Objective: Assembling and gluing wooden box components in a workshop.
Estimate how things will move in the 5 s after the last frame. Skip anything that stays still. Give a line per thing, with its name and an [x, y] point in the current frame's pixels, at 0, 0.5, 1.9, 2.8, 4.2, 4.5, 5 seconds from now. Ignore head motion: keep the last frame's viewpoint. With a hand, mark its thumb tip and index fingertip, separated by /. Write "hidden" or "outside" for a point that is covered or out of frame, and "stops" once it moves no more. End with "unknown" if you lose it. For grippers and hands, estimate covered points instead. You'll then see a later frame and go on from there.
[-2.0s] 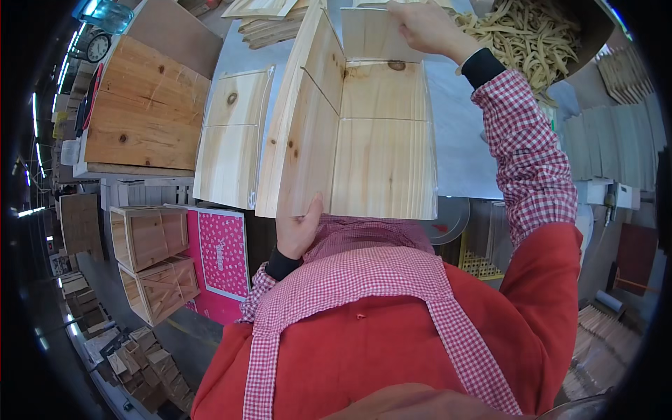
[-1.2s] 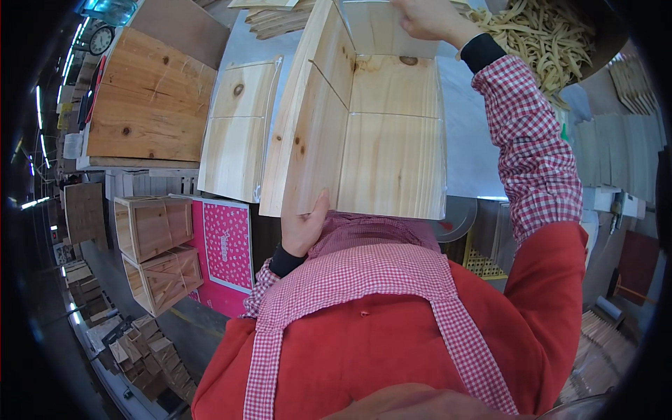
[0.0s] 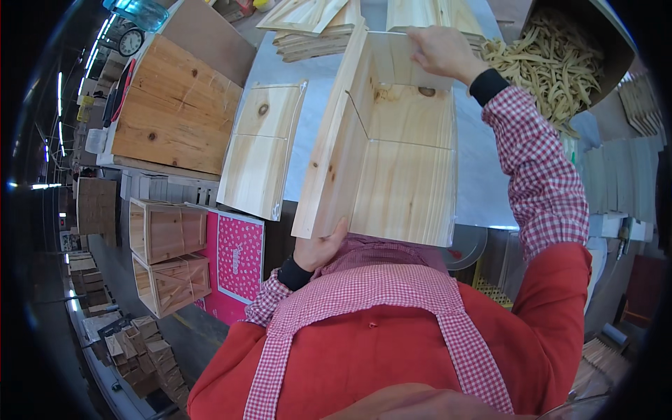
wooden box assembly: [376, 149] [391, 160] [380, 167] [380, 167] [382, 172] [382, 170] [385, 166]
small thin plywood panel: [405, 60] [418, 67] stops
large thin plywood divider: hidden hidden [566, 283] [482, 152] [409, 121] [405, 121] [402, 126]
left hand: [344, 224]/[337, 207] [359, 226]/[350, 217] [561, 310]/[553, 301] [458, 227]/[463, 215] [348, 220]/[341, 204] [346, 218]/[339, 204] [346, 234]/[336, 201]
right hand: [416, 52]/[415, 36] [431, 61]/[426, 24] [583, 280]/[590, 281] [523, 178]/[535, 165] [427, 117]/[435, 104] [423, 117]/[432, 105] [420, 125]/[428, 114]

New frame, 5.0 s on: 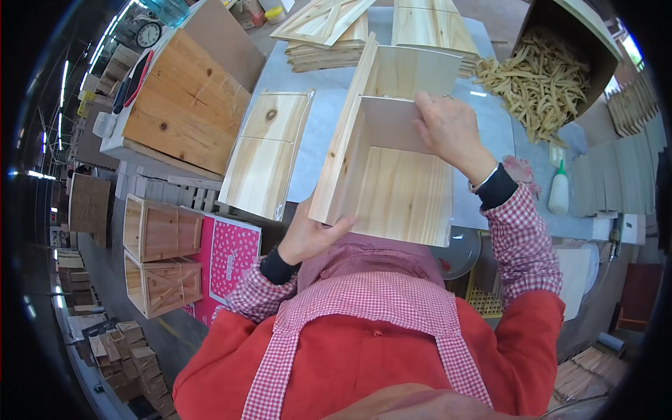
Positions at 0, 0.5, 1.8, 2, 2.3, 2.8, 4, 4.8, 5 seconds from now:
wooden box assembly: [386, 160] [393, 155] [393, 155] [393, 155] [393, 155] [393, 155] [393, 155] [378, 151] [375, 152]
cross-braced wooden panel: [323, 18] [323, 18] [323, 18] [323, 18] [322, 14] outside [338, 6] stops
grooved pine side panel: [433, 25] [433, 25] [433, 25] [433, 25] [433, 25] [433, 25] [601, 93] [478, 158] [472, 159]
left hand: [351, 219]/[342, 188] [248, 214]/[251, 215] [271, 118]/[279, 125] [305, 43]/[313, 49] [322, 27]/[325, 30] [265, 21]/[275, 12] [285, 68]/[300, 65] [380, 36]/[380, 37] [373, 36]/[372, 37]
right hand: [420, 121]/[428, 110] [424, 119]/[421, 94] [510, 163]/[521, 143] [512, 182]/[523, 163] [512, 203]/[524, 184] [485, 181]/[497, 159] [591, 96]/[597, 91] [484, 222]/[501, 207] [479, 226]/[493, 211]

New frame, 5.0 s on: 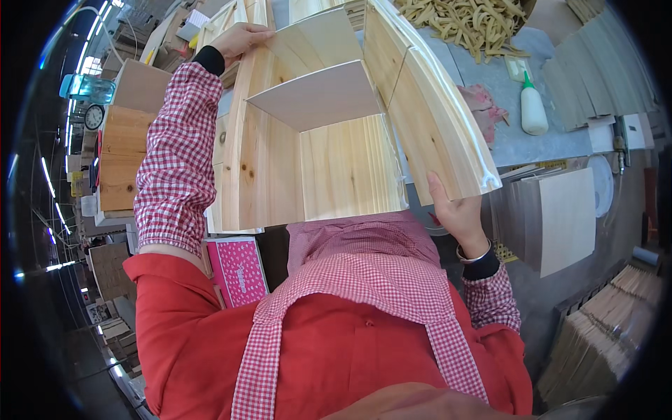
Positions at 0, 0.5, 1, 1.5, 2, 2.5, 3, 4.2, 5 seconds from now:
wooden box assembly: [313, 139] [319, 136] [323, 126] [321, 126] [322, 122] [309, 130] [301, 138] [293, 115] [258, 181]
small thin plywood panel: [315, 43] [312, 43] [313, 46] [311, 43] [295, 47] stops
grooved pine side panel: [428, 107] [409, 117] [416, 109] [417, 105] [421, 103] [416, 105] [421, 108] [426, 98] [416, 75]
framed pine panel with dark knot: [220, 173] [220, 173] [220, 173] [220, 173] [220, 173] [220, 173] [220, 173] [220, 173] [205, 182]
left hand: [271, 34]/[274, 35] [270, 33]/[274, 34] [278, 32]/[281, 34] [290, 30]/[291, 34] [299, 73]/[303, 70] [297, 73]/[300, 72] [292, 68]/[294, 73] [272, 48]/[296, 50] [226, 185]/[239, 173]
right hand: [432, 178]/[443, 157] [410, 193]/[412, 178] [403, 199]/[406, 188] [403, 181]/[406, 176] [401, 174]/[407, 154] [395, 177]/[400, 155] [401, 179]/[405, 158] [403, 29]/[393, 43] [501, 46]/[485, 47]

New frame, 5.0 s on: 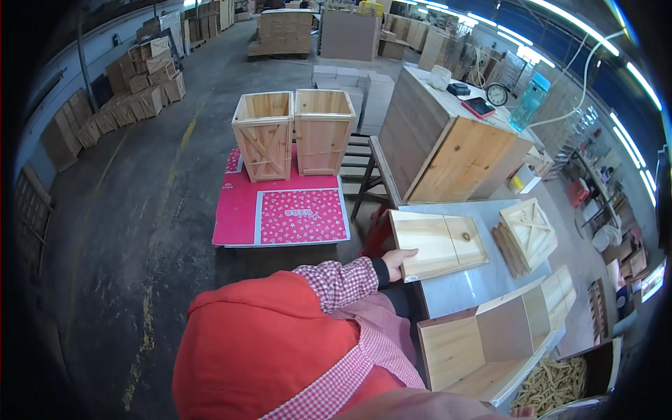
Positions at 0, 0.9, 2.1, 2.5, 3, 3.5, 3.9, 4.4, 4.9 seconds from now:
wooden box assembly: [488, 346] [488, 346] [484, 346] [485, 350] [494, 352] [499, 345] [501, 337] stops
framed pine panel with dark knot: [439, 245] [580, 309] [519, 335] [513, 340] [516, 348] [513, 344] [515, 335] stops
tan rubber band: hidden hidden hidden hidden hidden hidden hidden [558, 391] [531, 392]
left hand: [418, 246]/[421, 251] [543, 342]/[546, 336] [473, 313]/[494, 303] [468, 301]/[487, 292] [467, 297]/[486, 291] [459, 292]/[478, 281] [440, 265]/[449, 254] [452, 249]/[462, 240] [466, 368]/[490, 365]
right hand: [530, 419]/[526, 411] [548, 358]/[566, 335] [502, 365]/[510, 348] [493, 356]/[503, 343] [489, 399]/[516, 394] [491, 405]/[509, 397] [533, 388]/[529, 391] [561, 390]/[555, 398] [483, 384]/[490, 381]

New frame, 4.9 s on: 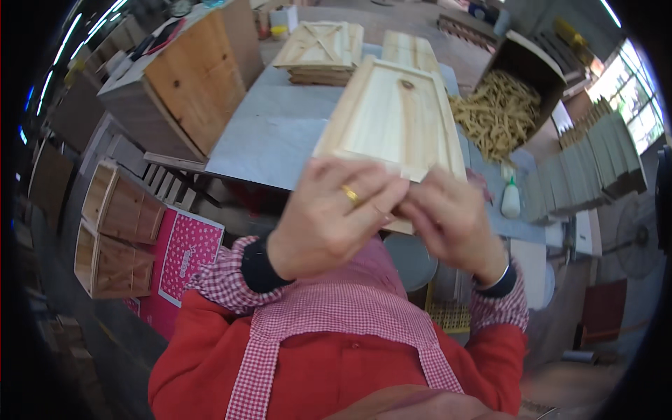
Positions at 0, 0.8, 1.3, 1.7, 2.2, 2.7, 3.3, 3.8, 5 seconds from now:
wooden box assembly: [394, 131] [394, 131] [394, 131] [394, 131] [380, 179] [402, 142] [400, 132] [385, 140] [399, 131]
framed pine panel with dark knot: [394, 121] [394, 121] [394, 121] [394, 121] [387, 163] [404, 131] [402, 125] [388, 125] [401, 118]
tan rubber band: [482, 141] [362, 251] [376, 210] [430, 238] [438, 229] [449, 207] [389, 129] [404, 138] [401, 105]
left hand: [378, 213]/[392, 186] [341, 249]/[347, 252] [302, 222]/[281, 207] [293, 205]/[295, 197] [299, 209]/[309, 196] [403, 222]/[425, 212] [459, 217]/[464, 210] [369, 184]/[367, 165] [332, 159]/[332, 126]
right hand: [417, 201]/[418, 192] [386, 226]/[382, 225] [447, 254]/[456, 256] [468, 233]/[469, 240] [439, 224]/[440, 219] [450, 202]/[452, 191] [460, 121]/[461, 121] [472, 129]/[471, 124] [386, 79]/[395, 78]

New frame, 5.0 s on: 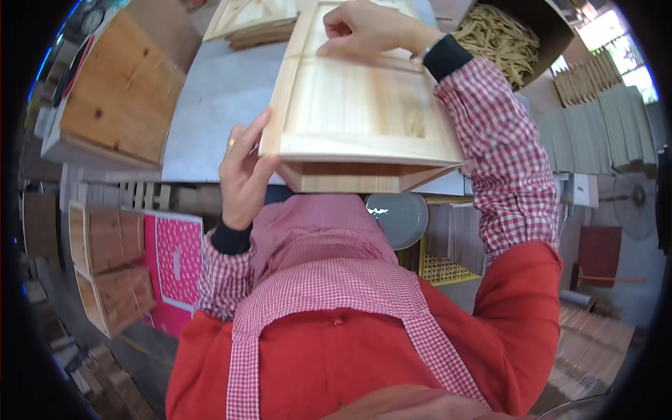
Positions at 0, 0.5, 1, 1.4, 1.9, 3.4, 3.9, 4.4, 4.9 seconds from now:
wooden box assembly: [362, 100] [366, 88] [368, 87] [364, 101] [364, 101] [364, 101] [364, 101] [365, 86] [357, 90]
framed pine panel with dark knot: [362, 84] [372, 79] [376, 77] [371, 92] [371, 92] [371, 92] [371, 92] [365, 67] [362, 72]
tan rubber band: hidden hidden [495, 20] [494, 15] [329, 269] [266, 155] [280, 147] [366, 137] [366, 137]
left hand: [280, 152]/[272, 110] [263, 172]/[250, 128] [259, 169]/[246, 126] [247, 152]/[199, 91] [304, 278]/[291, 247] [286, 197]/[289, 172] [280, 196]/[288, 174] [300, 15]/[305, 31] [324, 18]/[320, 35]
right hand: [340, 28]/[353, 23] [441, 54]/[442, 53] [478, 15]/[479, 19] [495, 13]/[490, 11] [388, 245]/[394, 238] [422, 182]/[427, 183] [432, 186]/[429, 180] [440, 36]/[426, 41] [409, 27]/[407, 45]

